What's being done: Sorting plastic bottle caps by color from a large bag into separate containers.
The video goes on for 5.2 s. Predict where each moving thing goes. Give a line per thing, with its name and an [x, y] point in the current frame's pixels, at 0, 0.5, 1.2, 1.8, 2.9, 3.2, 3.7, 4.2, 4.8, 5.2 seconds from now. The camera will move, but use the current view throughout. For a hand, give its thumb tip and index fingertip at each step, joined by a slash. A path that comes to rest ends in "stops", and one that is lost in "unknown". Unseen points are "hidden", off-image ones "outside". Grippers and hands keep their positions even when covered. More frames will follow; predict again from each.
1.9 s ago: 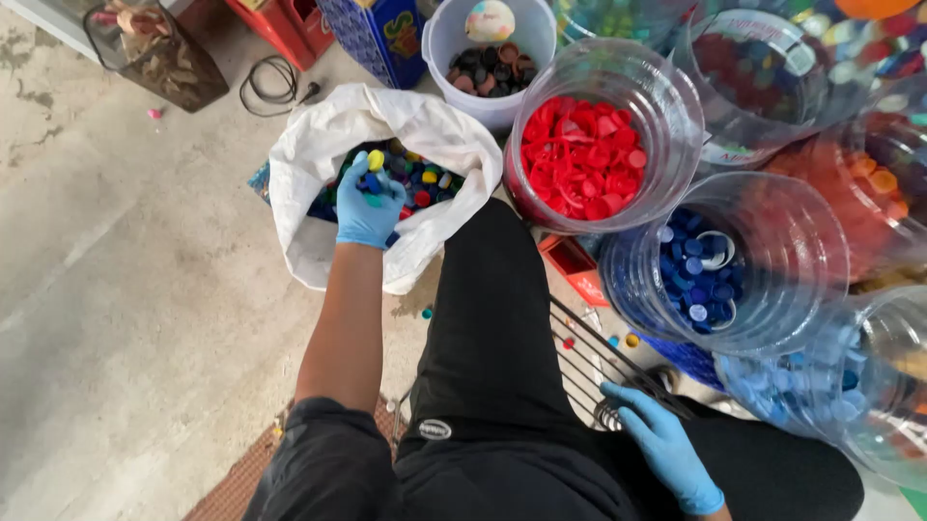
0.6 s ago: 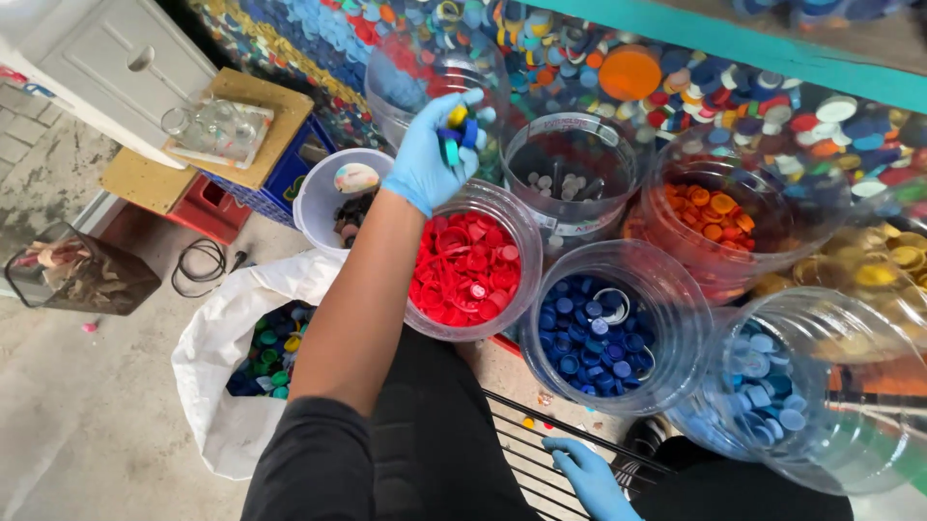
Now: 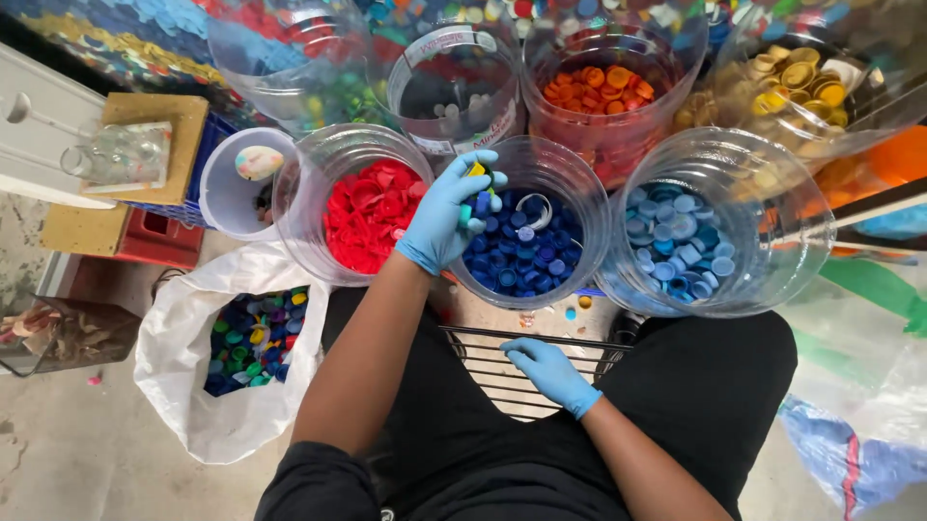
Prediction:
yellow bottle cap: [477, 171] [498, 187] [493, 185] [508, 200] [502, 235] [504, 239] [496, 238] [530, 248] [537, 251] [501, 248]
teal bottle cap: [465, 214] [492, 228] [492, 221] [525, 240] [432, 201] hidden hidden hidden hidden hidden
small blue bottle cap: hidden hidden hidden hidden hidden hidden [494, 240] [530, 248] [525, 245] [522, 243]
handful of dark blue bottle caps: [481, 201] [504, 219] [503, 212] [515, 225] [518, 265] [518, 268] hidden hidden hidden hidden
left hand: [489, 178]/[493, 157] [517, 193]/[517, 174] [501, 186]/[504, 170] [520, 203]/[520, 186] [517, 236]/[513, 217] [514, 241]/[515, 220] [519, 243]/[514, 222] [552, 249]/[544, 218] [545, 261]/[537, 209] [514, 260]/[505, 221]
right hand: [512, 350]/[502, 345] [511, 356]/[503, 350] [518, 354]/[510, 349] [496, 385]/[478, 368] [426, 213]/[420, 180] [283, 35]/[303, 49] [365, 143]/[353, 129] [533, 258]/[521, 231] [546, 246]/[539, 234] [501, 239]/[499, 230]

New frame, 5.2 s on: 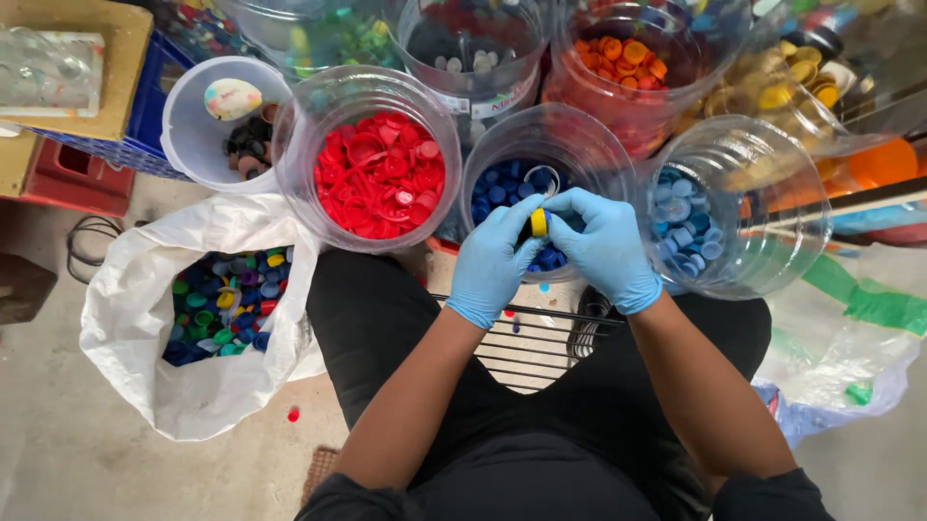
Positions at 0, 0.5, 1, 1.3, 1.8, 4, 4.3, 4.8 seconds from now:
yellow bottle cap: [537, 223] [506, 210] [728, 107] [857, 50] hidden hidden hidden hidden
small blue bottle cap: [562, 220] [561, 217] [577, 370] [576, 365] [656, 310] hidden hidden hidden
lime green bottle cap: hidden hidden hidden hidden hidden [268, 9] [311, 69] [411, 52]
left hand: [546, 236]/[543, 195] [520, 225]/[509, 193] [744, 127]/[728, 112] [838, 67]/[833, 48] [850, 115]/[860, 126] [287, 20]/[288, 4] [328, 90]/[320, 67] [417, 64]/[428, 35]
right hand: [541, 213]/[539, 204] [551, 201]/[551, 198] [574, 369]/[558, 367] [581, 365]/[557, 366] [650, 311]/[644, 304] [538, 322]/[525, 328] [523, 321]/[510, 325] [547, 331]/[528, 333]

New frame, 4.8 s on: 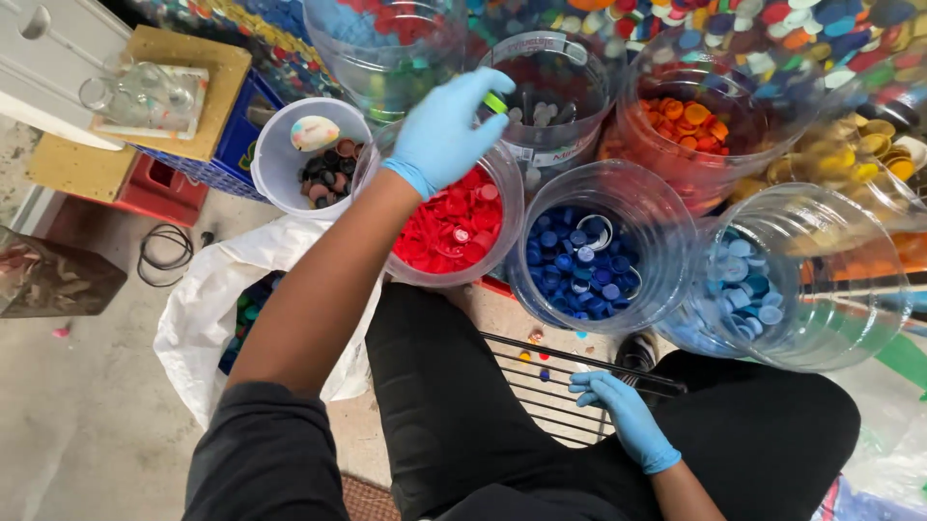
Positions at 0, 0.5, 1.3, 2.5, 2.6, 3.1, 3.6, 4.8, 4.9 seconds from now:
right hand: [593, 377]/[571, 377] [586, 374]/[569, 375] [602, 356]/[594, 360] [578, 367]/[562, 366] [576, 369]/[561, 368] [576, 368]/[560, 364] [577, 368]/[560, 364] [559, 374]/[547, 375] [556, 375]/[545, 376]

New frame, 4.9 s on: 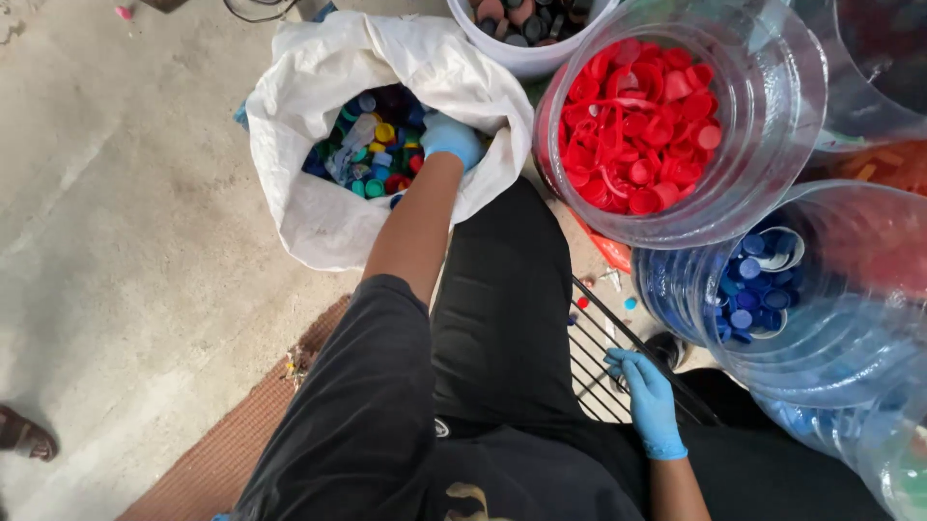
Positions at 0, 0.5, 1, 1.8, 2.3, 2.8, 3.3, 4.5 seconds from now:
handful of mixed bottle caps: hidden [431, 139] [382, 144] [364, 154] [358, 161] [365, 161] [509, 258] [693, 390]
dark blue bottle cap: hidden hidden hidden hidden hidden hidden [505, 241] [715, 405]
left hand: [484, 145]/[450, 120] [437, 157]/[436, 147] [404, 156]/[388, 141] [373, 148]/[370, 129] [356, 134]/[349, 130] [374, 140]/[353, 132] [539, 275]/[530, 262] [715, 421]/[721, 388]
right hand: [624, 365]/[609, 357] [628, 370]/[613, 361] [633, 374]/[617, 364] [641, 375]/[624, 361] [641, 376]/[623, 362] [639, 376]/[622, 364] [617, 408]/[606, 384] [750, 423]/[753, 404]

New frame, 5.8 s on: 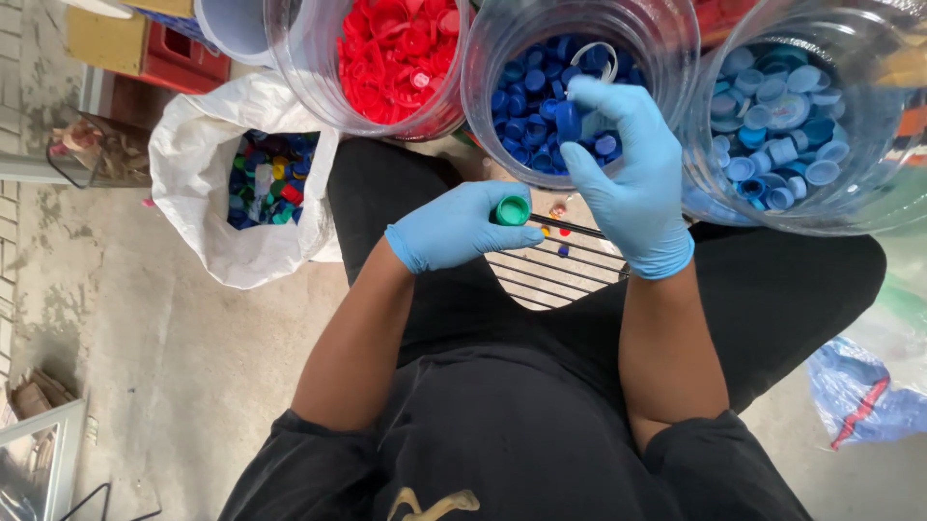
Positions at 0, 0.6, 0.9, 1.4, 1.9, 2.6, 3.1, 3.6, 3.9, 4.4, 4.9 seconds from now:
handful of mixed bottle caps: hidden [479, 234] [441, 244] [394, 253] [398, 249] [470, 267] [485, 270] [473, 264] [492, 255] [487, 247] [530, 245]
green bottle cap: [511, 211] [512, 166] [466, 70] hidden hidden hidden hidden hidden hidden hidden hidden
teal bottle cap: hidden hidden hidden hidden hidden [481, 241] [500, 230] [623, 165] hidden hidden hidden
left hand: [542, 236]/[511, 229] [516, 222]/[502, 221] [467, 244]/[458, 231] [409, 225]/[425, 215] [407, 219]/[437, 180] [479, 229]/[518, 214] [496, 210]/[540, 211] [477, 202]/[525, 206] [491, 202]/[537, 202] [492, 199]/[524, 198] [544, 197]/[567, 202]
right hand: [565, 149]/[577, 92] [502, 187]/[507, 167] [458, 96]/[468, 74] outside [381, 193]/[354, 157] [688, 165]/[724, 93] [515, 254]/[503, 206] [616, 184]/[621, 124] [874, 156]/outside [765, 112]/[768, 96] [780, 150]/[778, 131]

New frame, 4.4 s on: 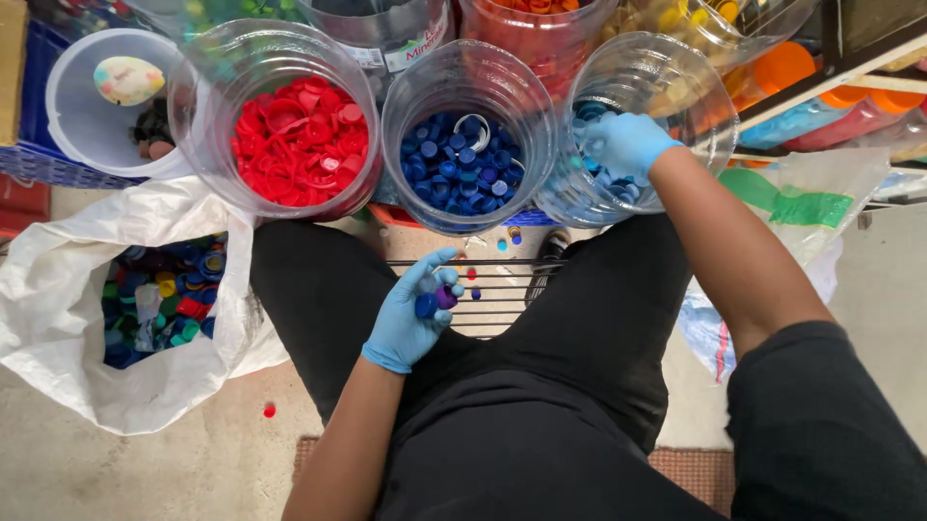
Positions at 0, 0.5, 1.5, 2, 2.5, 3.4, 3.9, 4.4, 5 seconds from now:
handful of mixed bottle caps: [435, 301] [465, 292] [469, 283] [463, 288] [473, 301] [605, 196] [503, 133] [488, 149] [472, 123]
teal bottle cap: hidden hidden [314, 105] [550, 234] [547, 305] [531, 282] [521, 288] [529, 289] [513, 301]
left hand: [429, 258]/[453, 252] [465, 248]/[483, 248] [474, 250]/[485, 255] [462, 247]/[482, 251] [479, 262]/[495, 269] [625, 137]/[646, 160] [510, 138]/[518, 107] [496, 149]/[485, 120] [468, 100]/[468, 109]
right hand: [593, 154]/[590, 143] [610, 177]/[603, 165] [313, 118]/[328, 110] [543, 240]/[547, 224] [527, 310]/[543, 298] [516, 286]/[524, 277] [511, 293]/[515, 282] [517, 290]/[521, 280] [508, 306]/[510, 304]

